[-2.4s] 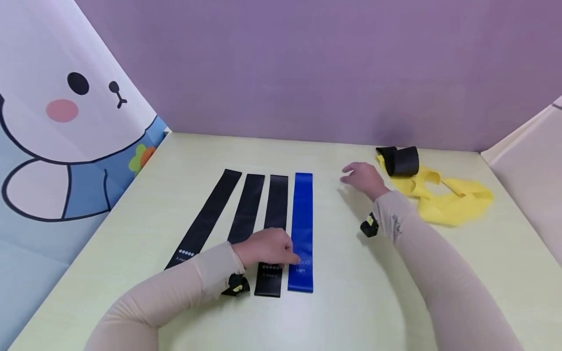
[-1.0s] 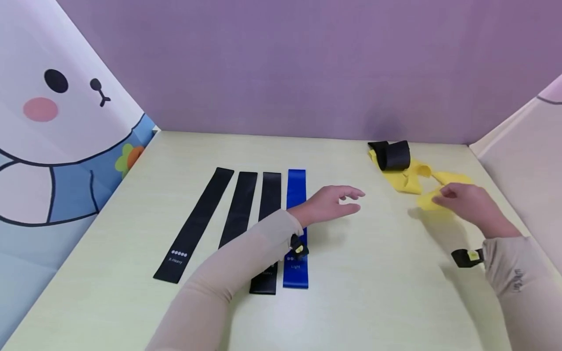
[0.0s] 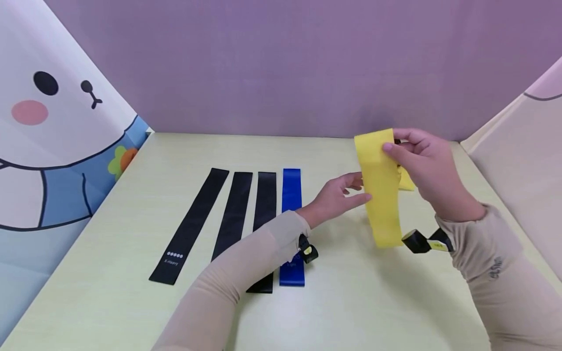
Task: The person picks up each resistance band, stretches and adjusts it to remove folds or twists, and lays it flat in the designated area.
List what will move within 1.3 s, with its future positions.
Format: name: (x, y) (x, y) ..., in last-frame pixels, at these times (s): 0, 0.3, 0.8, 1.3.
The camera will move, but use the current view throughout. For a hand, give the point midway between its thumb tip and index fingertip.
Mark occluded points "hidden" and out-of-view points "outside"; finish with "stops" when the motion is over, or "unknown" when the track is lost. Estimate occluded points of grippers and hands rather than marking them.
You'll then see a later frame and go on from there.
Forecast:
yellow resistance band: (381, 188) (365, 175) (361, 174) hidden
left hand: (370, 186) (367, 188) (361, 196) unknown
right hand: (382, 143) (377, 135) (373, 125) unknown

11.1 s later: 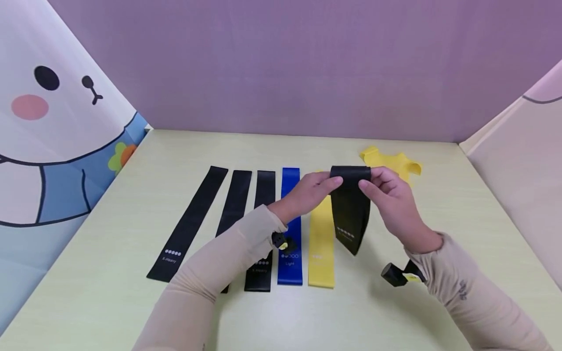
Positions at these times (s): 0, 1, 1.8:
black resistance band: (350, 205) (352, 185) (368, 186)
left hand: (343, 180) (349, 154) (347, 229)
right hand: (358, 182) (346, 203) (392, 126)

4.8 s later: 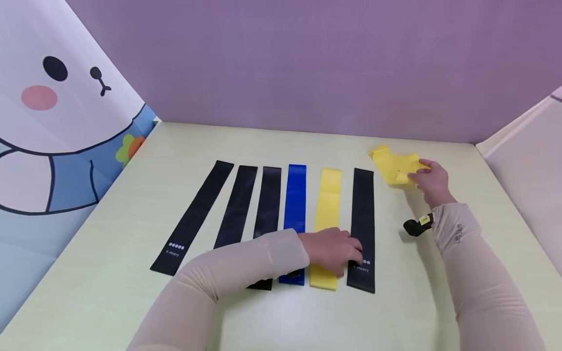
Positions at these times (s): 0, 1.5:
yellow resistance band: (396, 167) (337, 188)
left hand: (353, 273) (348, 166)
right hand: (413, 167) (350, 146)

